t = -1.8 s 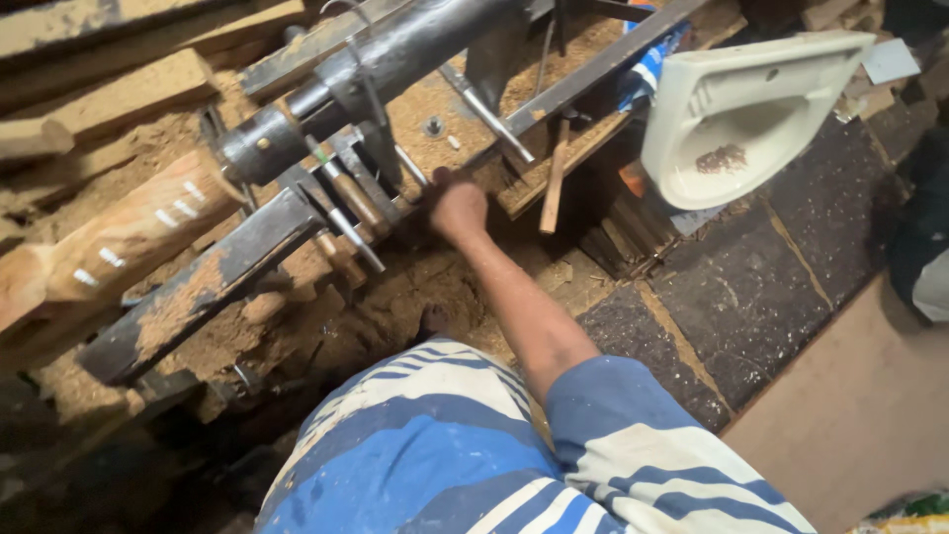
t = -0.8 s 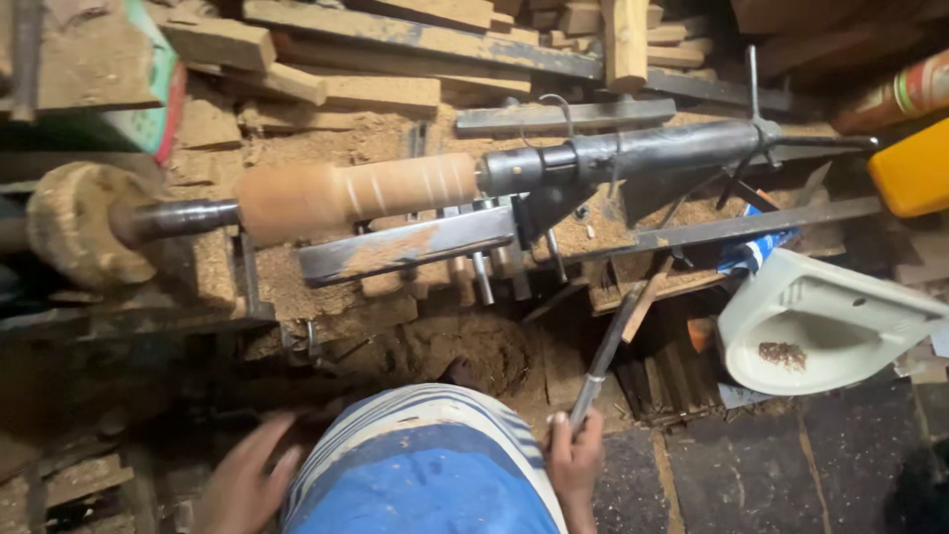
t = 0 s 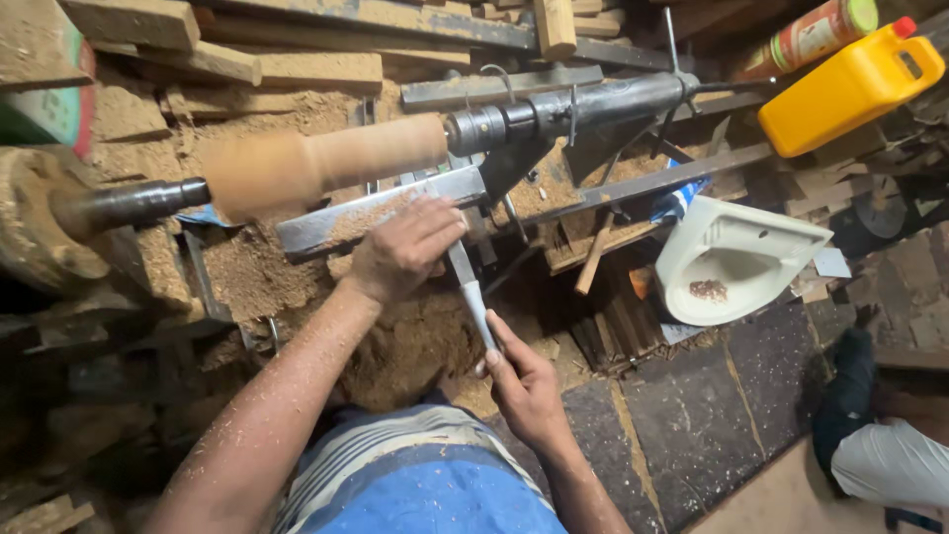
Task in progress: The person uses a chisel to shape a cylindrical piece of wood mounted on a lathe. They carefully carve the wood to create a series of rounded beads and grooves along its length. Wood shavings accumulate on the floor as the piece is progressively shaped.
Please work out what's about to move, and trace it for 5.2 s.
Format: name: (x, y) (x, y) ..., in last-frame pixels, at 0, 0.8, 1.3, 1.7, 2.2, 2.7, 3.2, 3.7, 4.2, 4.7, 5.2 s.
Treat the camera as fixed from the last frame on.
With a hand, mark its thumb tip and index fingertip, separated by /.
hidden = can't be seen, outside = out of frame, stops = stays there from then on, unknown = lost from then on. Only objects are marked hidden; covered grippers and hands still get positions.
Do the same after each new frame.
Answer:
right hand: (489, 356)/(491, 311) (499, 347)/(498, 310) (496, 349)/(497, 311) (503, 356)/(502, 320) (502, 355)/(502, 316) (500, 355)/(500, 319) (490, 368)/(492, 336) (486, 369)/(492, 332) (487, 366)/(494, 329) (496, 368)/(500, 335) (505, 360)/(507, 328)

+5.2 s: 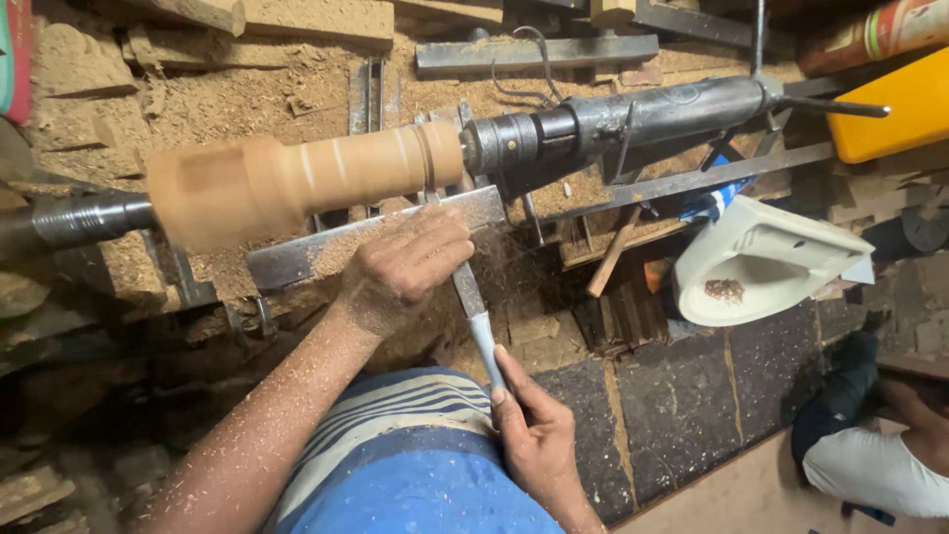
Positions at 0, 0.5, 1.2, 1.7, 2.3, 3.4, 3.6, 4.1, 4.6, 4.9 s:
right hand: (495, 394)/(500, 354) (489, 397)/(494, 351) (487, 396)/(494, 355) (473, 400)/(482, 357) (479, 397)/(490, 354) (488, 395)/(496, 355) (490, 395)/(498, 354) (491, 393)/(498, 352) stops

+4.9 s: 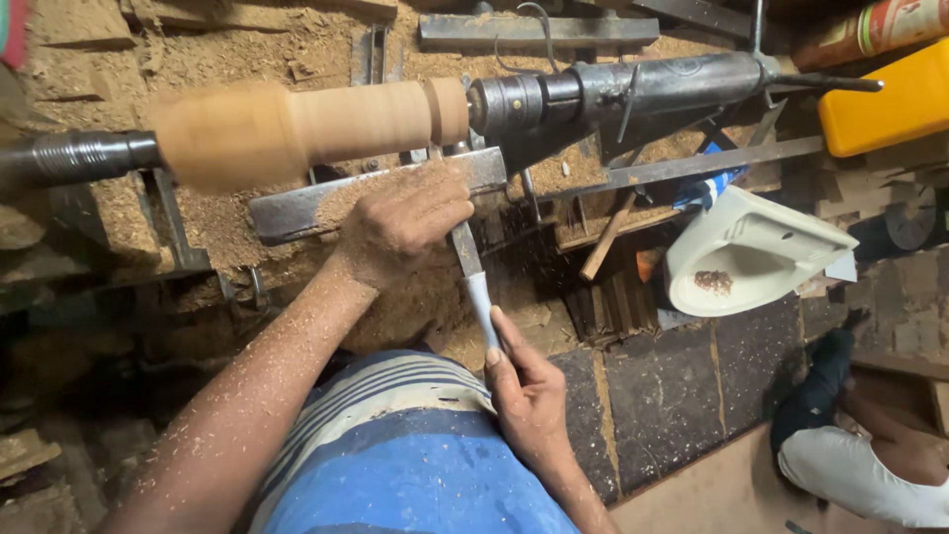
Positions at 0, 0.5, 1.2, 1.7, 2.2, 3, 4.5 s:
metal chisel with pale handle: (472, 268) (471, 270) (469, 270) (470, 268) (468, 267) (465, 264) (402, 282)
left hand: (449, 213)/(464, 205) (444, 218)/(459, 209) (446, 211)/(461, 204) (443, 212)/(462, 203) (443, 204)/(462, 200) (448, 203)/(457, 202) (376, 226)/(389, 216)
right hand: (491, 357)/(497, 313) (493, 357)/(498, 315) (486, 358)/(492, 318) (486, 359)/(491, 320) (484, 356)/(492, 314) (478, 353)/(487, 306) (427, 371)/(434, 323)

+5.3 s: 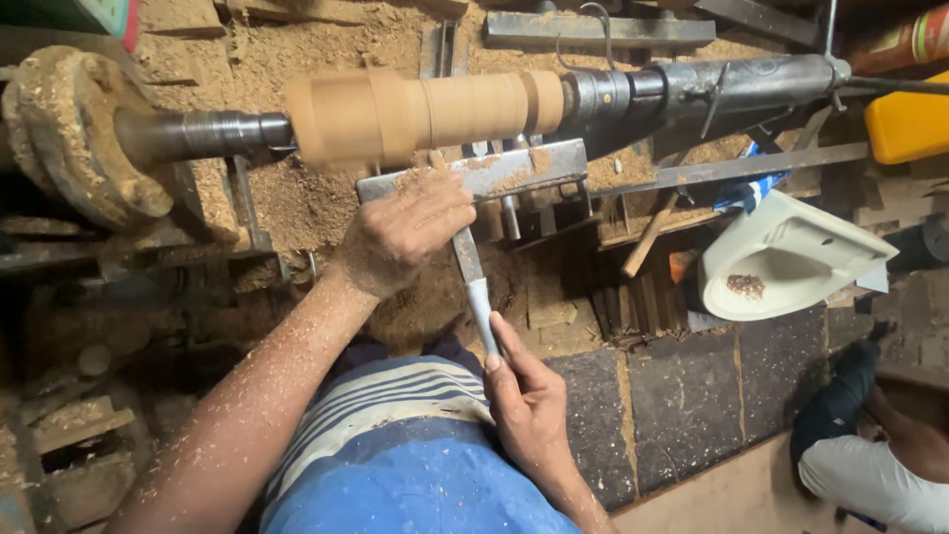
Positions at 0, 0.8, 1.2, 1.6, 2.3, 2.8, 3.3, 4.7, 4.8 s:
right hand: (490, 364)/(495, 319) (484, 368)/(492, 322) (471, 369)/(480, 324) (470, 374)/(478, 334) (465, 366)/(477, 324) (474, 366)/(483, 324) (486, 366)/(493, 327) (503, 357)/(505, 316) (503, 358)/(505, 318)

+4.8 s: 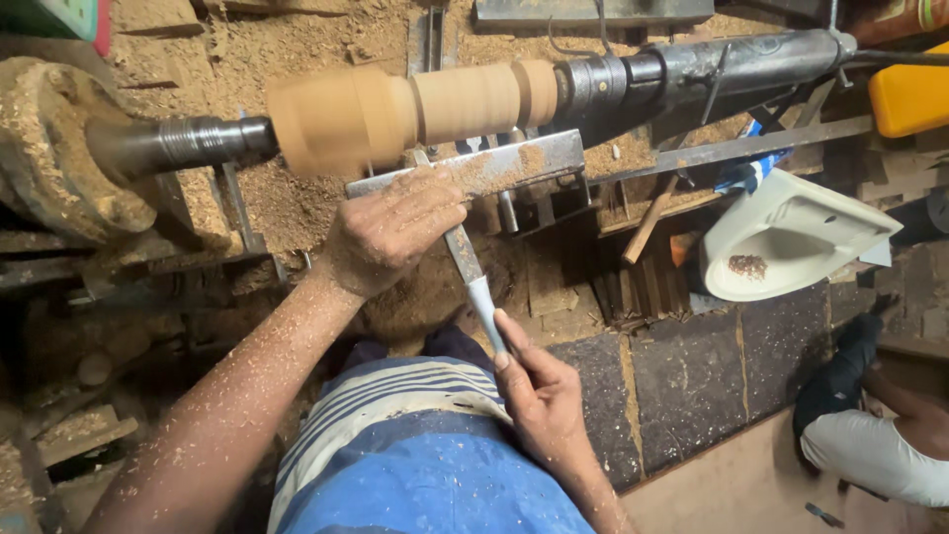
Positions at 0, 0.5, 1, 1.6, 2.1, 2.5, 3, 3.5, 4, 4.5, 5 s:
left hand: (442, 218)/(459, 207) (443, 223)/(457, 206) (442, 216)/(461, 205) (431, 222)/(462, 213) (446, 218)/(457, 209) (446, 219)/(461, 206) (446, 211)/(460, 203) (447, 213)/(462, 201) (447, 204)/(463, 192) (456, 203)/(466, 193) (452, 198)/(467, 190)
right hand: (499, 362)/(501, 320) (494, 367)/(496, 327) (490, 368)/(493, 330) (465, 371)/(478, 324) (471, 368)/(482, 324) (479, 367)/(489, 323) (481, 358)/(491, 310) (486, 352)/(491, 304) (493, 348)/(498, 304) (485, 347)/(493, 300) (499, 346)/(502, 305)

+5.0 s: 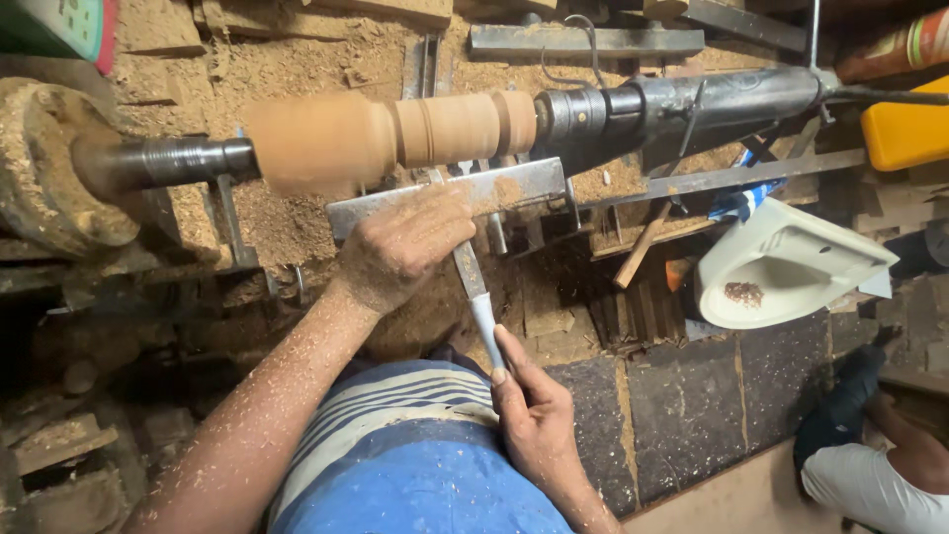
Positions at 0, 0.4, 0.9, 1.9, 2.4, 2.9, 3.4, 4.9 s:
right hand: (497, 376)/(501, 334) (503, 369)/(505, 325) (481, 377)/(488, 331) (482, 385)/(490, 342) (475, 379)/(486, 333) (485, 377)/(494, 334) (492, 376)/(499, 332) (494, 369)/(497, 324)

